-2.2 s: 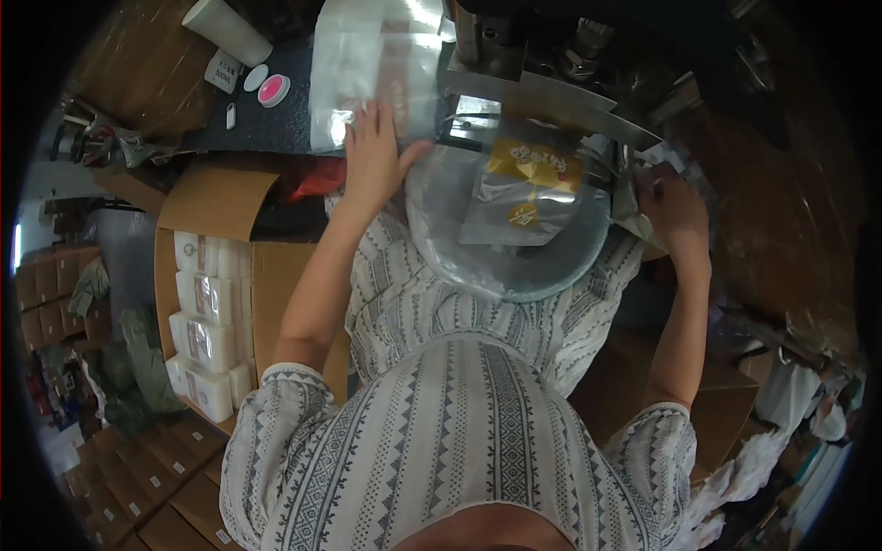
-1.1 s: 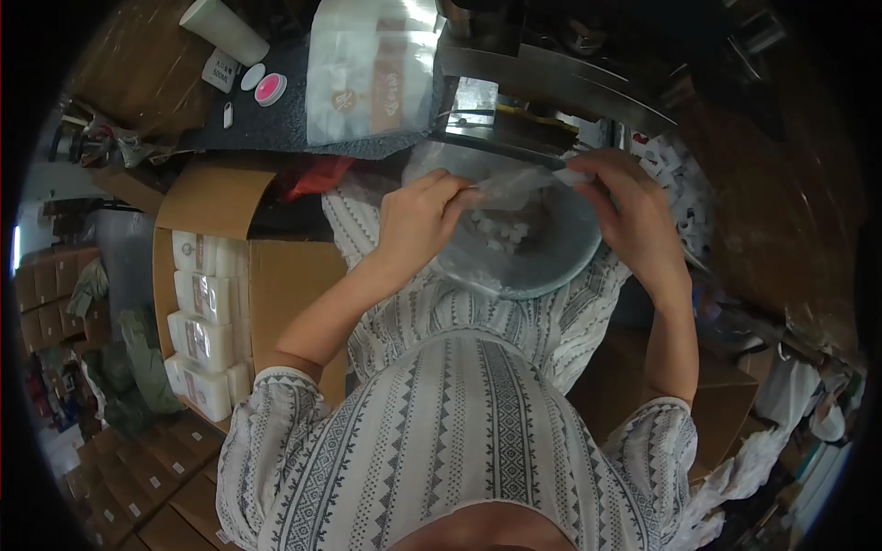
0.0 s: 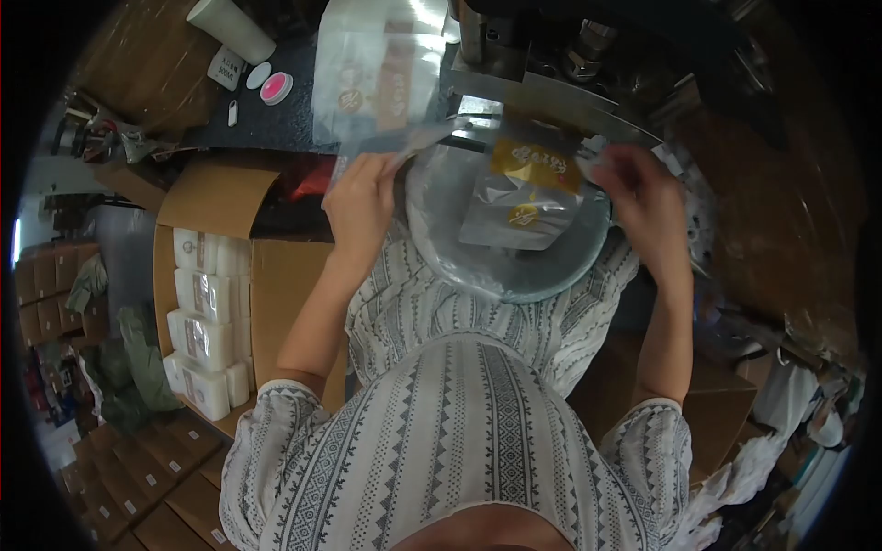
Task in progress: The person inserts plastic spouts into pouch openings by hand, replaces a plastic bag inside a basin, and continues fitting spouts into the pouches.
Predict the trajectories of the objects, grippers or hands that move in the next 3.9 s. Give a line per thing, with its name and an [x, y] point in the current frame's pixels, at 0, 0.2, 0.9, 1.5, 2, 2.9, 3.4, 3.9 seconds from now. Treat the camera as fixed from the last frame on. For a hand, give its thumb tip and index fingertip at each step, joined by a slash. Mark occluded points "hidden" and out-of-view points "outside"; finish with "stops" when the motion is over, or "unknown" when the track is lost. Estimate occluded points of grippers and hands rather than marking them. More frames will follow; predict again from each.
clear pouch with yellow label: [389, 145] [444, 176] [526, 194] [526, 194] hidden hidden hidden hidden
clear pouch with yellow label: hidden hidden [377, 83] [461, 181] [527, 194] [527, 189] hidden hidden
clear pouch with yellow label: hidden hidden hidden hidden hidden [365, 109] [391, 159] [523, 217]
white plastic spout: [590, 165] [529, 164] [537, 145] [544, 129] hidden hidden hidden hidden
white plastic spout: hidden hidden hidden [518, 182] [524, 173] [534, 160] hidden hidden
white plastic spout: hidden hidden hidden hidden hidden hidden [638, 180] [553, 148]
left hand: [391, 168]/[388, 158] [425, 184]/[425, 178] [444, 117]/[413, 88] [461, 202]/[460, 195] [531, 152]/[529, 168] [404, 115]/[378, 81] [402, 169]/[403, 162] [517, 194]/[517, 195]
right hand: [606, 174]/[614, 157] [541, 171]/[546, 148] [641, 167]/[640, 152] [533, 192]/[526, 160] [605, 191]/[608, 165] [649, 202]/[651, 200] [638, 197]/[637, 180] [585, 181]/[588, 157]

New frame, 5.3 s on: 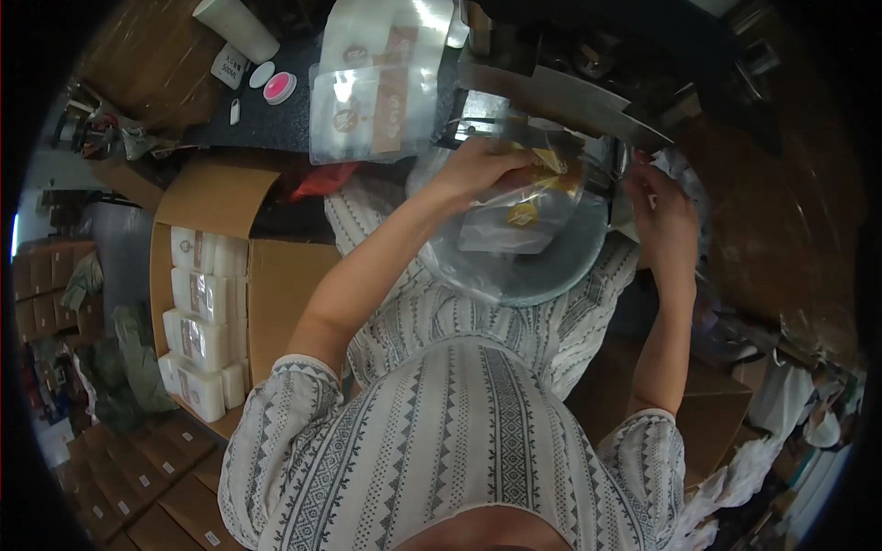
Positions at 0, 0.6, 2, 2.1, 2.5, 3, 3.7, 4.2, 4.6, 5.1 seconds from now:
clear pouch with yellow label: hidden [392, 156] [523, 205] [523, 205] hidden hidden hidden hidden hidden hidden
clear pouch with yellow label: hidden hidden [445, 176] [458, 178] [529, 218] [528, 191] hidden hidden hidden hidden
clear pouch with yellow label: hidden hidden hidden hidden hidden [368, 107] [448, 178] [519, 213] [529, 211] [527, 210]
white plastic spout: hidden [538, 167] [547, 133] hidden hidden hidden hidden hidden hidden hidden
white plastic spout: hidden hidden [516, 175] [539, 178] [569, 175] [562, 165] [552, 149] hidden hidden hidden
white plastic spout: hidden hidden hidden hidden hidden hidden [527, 182] [563, 201] hidden hidden
left hand: [528, 155]/[528, 163] [396, 171]/[393, 165] [432, 186]/[436, 175] [446, 195]/[450, 184] [518, 219]/[513, 217] [464, 135]/[458, 130] [449, 199]/[450, 191] [498, 214]/[499, 206] [523, 159]/[522, 172] [394, 170]/[391, 154]
right hand: [621, 189]/[629, 165] [550, 178]/[546, 156] [530, 187]/[528, 162] [543, 193]/[541, 170] [570, 193]/[573, 166] [646, 176]/[650, 161] [543, 188]/[537, 163] [570, 213]/[564, 186] [630, 194]/[633, 165] [619, 190]/[616, 164]

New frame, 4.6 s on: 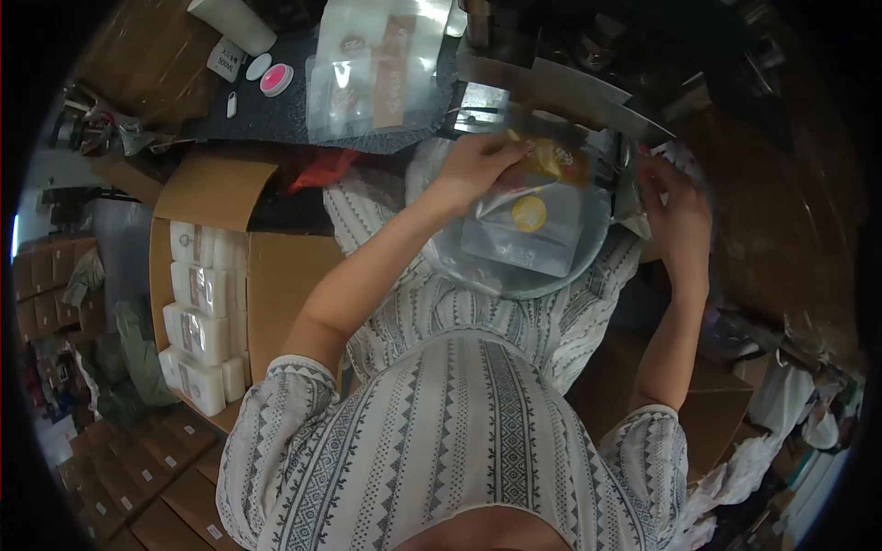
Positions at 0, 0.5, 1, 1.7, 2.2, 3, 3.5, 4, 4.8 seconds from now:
clear pouch with yellow label: hidden [385, 134] [513, 206] [525, 205] [537, 197] [523, 185] hidden hidden hidden
clear pouch with yellow label: hidden hidden hidden [366, 89] [366, 89] [429, 154] [529, 197] [527, 190] hidden
stack of clear printed pouches: [383, 41] [383, 41] [383, 41] [383, 41] [383, 41] [383, 41] [383, 41] [385, 37] [381, 66]
white plastic spout: hidden [614, 170] [559, 172] [579, 204] [557, 121] hidden hidden hidden hidden
left hand: [524, 149]/[523, 162] [392, 161]/[389, 144] [473, 206]/[473, 199] [495, 207]/[493, 198] [527, 164]/[528, 169] [425, 167]/[425, 160] [530, 166]/[531, 166] [389, 24]/[388, 28] [406, 130]/[392, 93]
right hand: [634, 187]/[637, 157] [623, 182]/[620, 156] [561, 194]/[552, 166] [588, 206]/[585, 183] [610, 180]/[612, 158] [575, 187]/[588, 166] [599, 178]/[610, 155] [724, 546]/[740, 541] [734, 285]/[735, 271]

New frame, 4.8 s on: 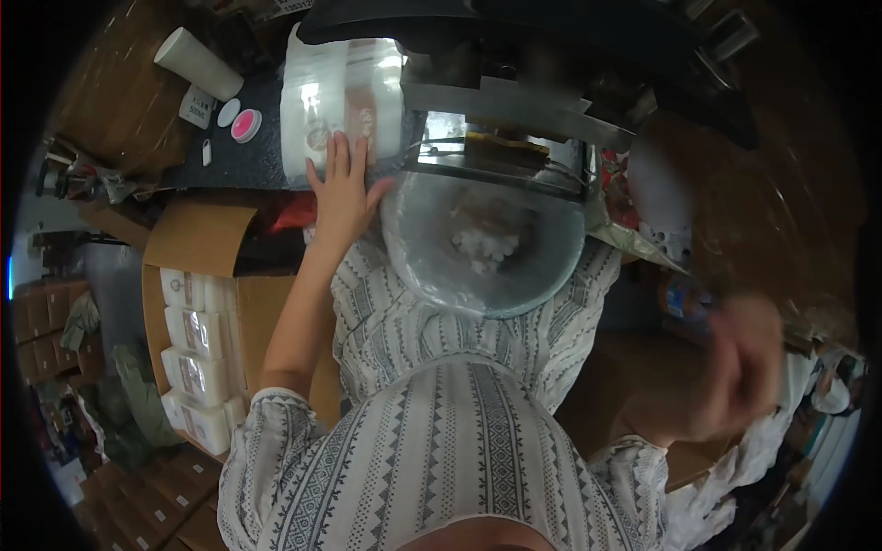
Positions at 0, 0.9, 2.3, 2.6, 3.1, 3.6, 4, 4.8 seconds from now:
clear pouch with yellow label: [340, 138] [446, 216] [474, 216] hidden hidden hidden hidden hidden
clear pouch with yellow label: hidden hidden [398, 192] [476, 233] [495, 208] [495, 208] hidden hidden
clear pouch with yellow label: hidden hidden hidden hidden [340, 139] [391, 200] [496, 228] [483, 226]
left hand: [374, 167]/[356, 132] [434, 231]/[435, 223] [393, 216]/[393, 208] [467, 234]/[467, 227] [419, 154]/[408, 135] [389, 222]/[390, 210] [490, 186]/[490, 194] [376, 212]/[376, 204]
right hand: [703, 295]/[704, 279] [509, 210]/[529, 186] [493, 196]/[500, 169] [511, 200]/[517, 175] [622, 186]/[622, 169] [500, 201]/[494, 174] [566, 194]/[572, 169] [495, 202]/[496, 170]

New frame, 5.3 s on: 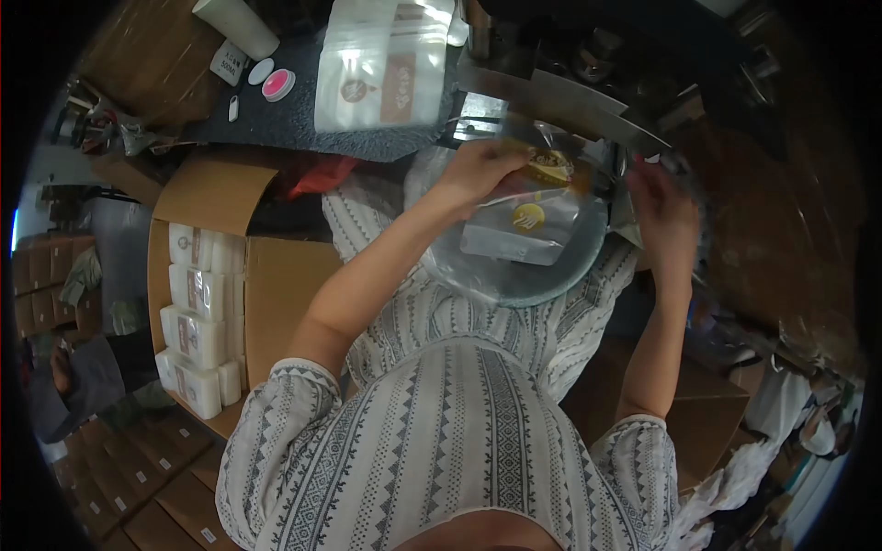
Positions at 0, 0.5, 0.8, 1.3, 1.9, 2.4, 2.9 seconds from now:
clear pouch with yellow label: hidden [375, 139] [411, 152] [523, 217] [528, 200] hidden hidden
clear pouch with yellow label: hidden hidden hidden hidden [393, 109] [445, 181] [503, 209]
white plastic spout: [535, 152] [542, 138] [546, 130] hidden hidden hidden hidden
white plastic spout: hidden hidden [611, 185] [554, 141] hidden hidden hidden
white plastic spout: hidden hidden hidden hidden hidden [527, 169] [538, 198]
left hand: [528, 159]/[527, 170] [395, 157]/[387, 140] [401, 167]/[397, 163] [519, 190]/[511, 201] [430, 149]/[412, 115] [428, 183]/[424, 175] [479, 216]/[480, 206]
right hand: [628, 182]/[634, 166] [657, 195]/[658, 177] [616, 199]/[616, 166] [589, 174]/[595, 151] [652, 188]/[652, 169] [536, 180]/[542, 155] [544, 207]/[545, 179]

